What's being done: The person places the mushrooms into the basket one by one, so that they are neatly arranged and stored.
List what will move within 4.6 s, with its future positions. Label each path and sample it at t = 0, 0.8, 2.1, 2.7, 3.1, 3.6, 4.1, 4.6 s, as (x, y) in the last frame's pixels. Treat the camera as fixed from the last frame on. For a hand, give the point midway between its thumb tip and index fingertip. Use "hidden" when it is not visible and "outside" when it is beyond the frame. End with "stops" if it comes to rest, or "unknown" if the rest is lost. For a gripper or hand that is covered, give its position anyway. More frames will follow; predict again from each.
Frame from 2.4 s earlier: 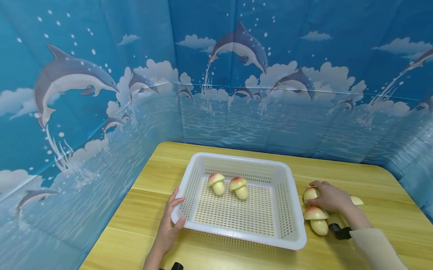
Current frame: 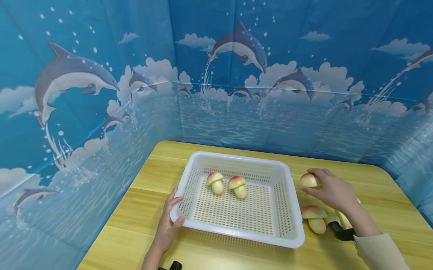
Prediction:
cream toy mushroom with reddish cap: (309, 182) (302, 181) (283, 185) (276, 184) (272, 184) stops
right hand: (310, 179) (302, 179) (283, 185) (277, 184) (273, 185) stops

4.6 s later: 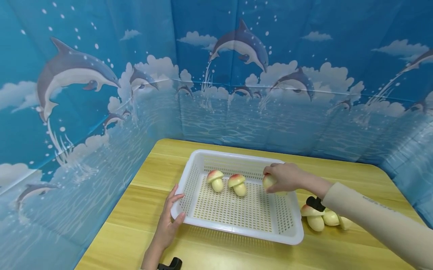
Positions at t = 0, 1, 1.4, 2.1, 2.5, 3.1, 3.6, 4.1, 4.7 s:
cream toy mushroom with reddish cap: (271, 184) (263, 184) (261, 186) (259, 186) stops
right hand: (271, 184) (263, 182) (261, 184) (258, 181) stops

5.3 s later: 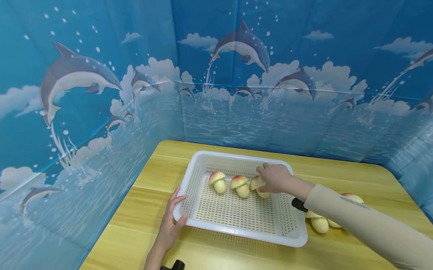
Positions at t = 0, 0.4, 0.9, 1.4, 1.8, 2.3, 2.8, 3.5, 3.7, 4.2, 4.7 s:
right hand: (266, 183) (270, 176) (288, 170) (314, 178) (316, 197) (312, 205) (311, 209) (312, 214) stops

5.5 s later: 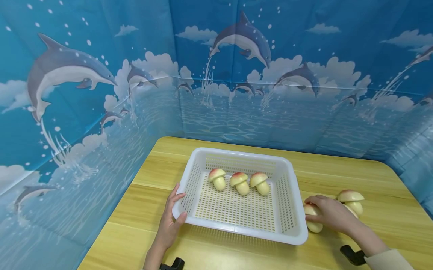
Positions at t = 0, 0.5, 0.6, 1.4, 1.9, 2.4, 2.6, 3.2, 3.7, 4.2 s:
cream toy mushroom with reddish cap: (313, 218) (313, 217) (313, 217) (320, 209) (324, 206) (322, 204) (320, 202) (308, 197) (298, 193) (285, 192)
right hand: (310, 212) (310, 212) (311, 211) (320, 202) (323, 197) (322, 196) (319, 195) (306, 194) (295, 191) (282, 192)

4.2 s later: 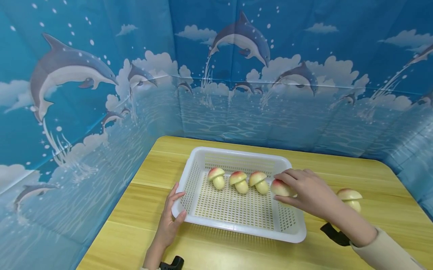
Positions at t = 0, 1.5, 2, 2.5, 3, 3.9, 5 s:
cream toy mushroom with reddish cap: (284, 191) (259, 202) (254, 203) (248, 207) (239, 208) (227, 205) (220, 203)
right hand: (281, 190) (256, 201) (254, 204) (249, 207) (240, 207) (227, 205) (220, 202)

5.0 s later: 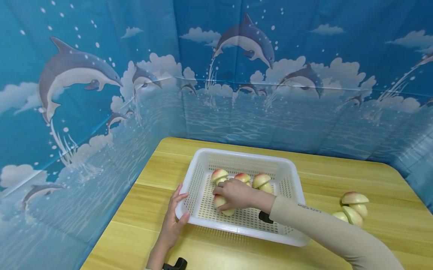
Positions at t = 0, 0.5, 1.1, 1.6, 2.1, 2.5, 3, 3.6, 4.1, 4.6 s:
right hand: (223, 204) (219, 204) (217, 204) (217, 204) (217, 204) (216, 204) (224, 197) (244, 190) (284, 178) (318, 177)

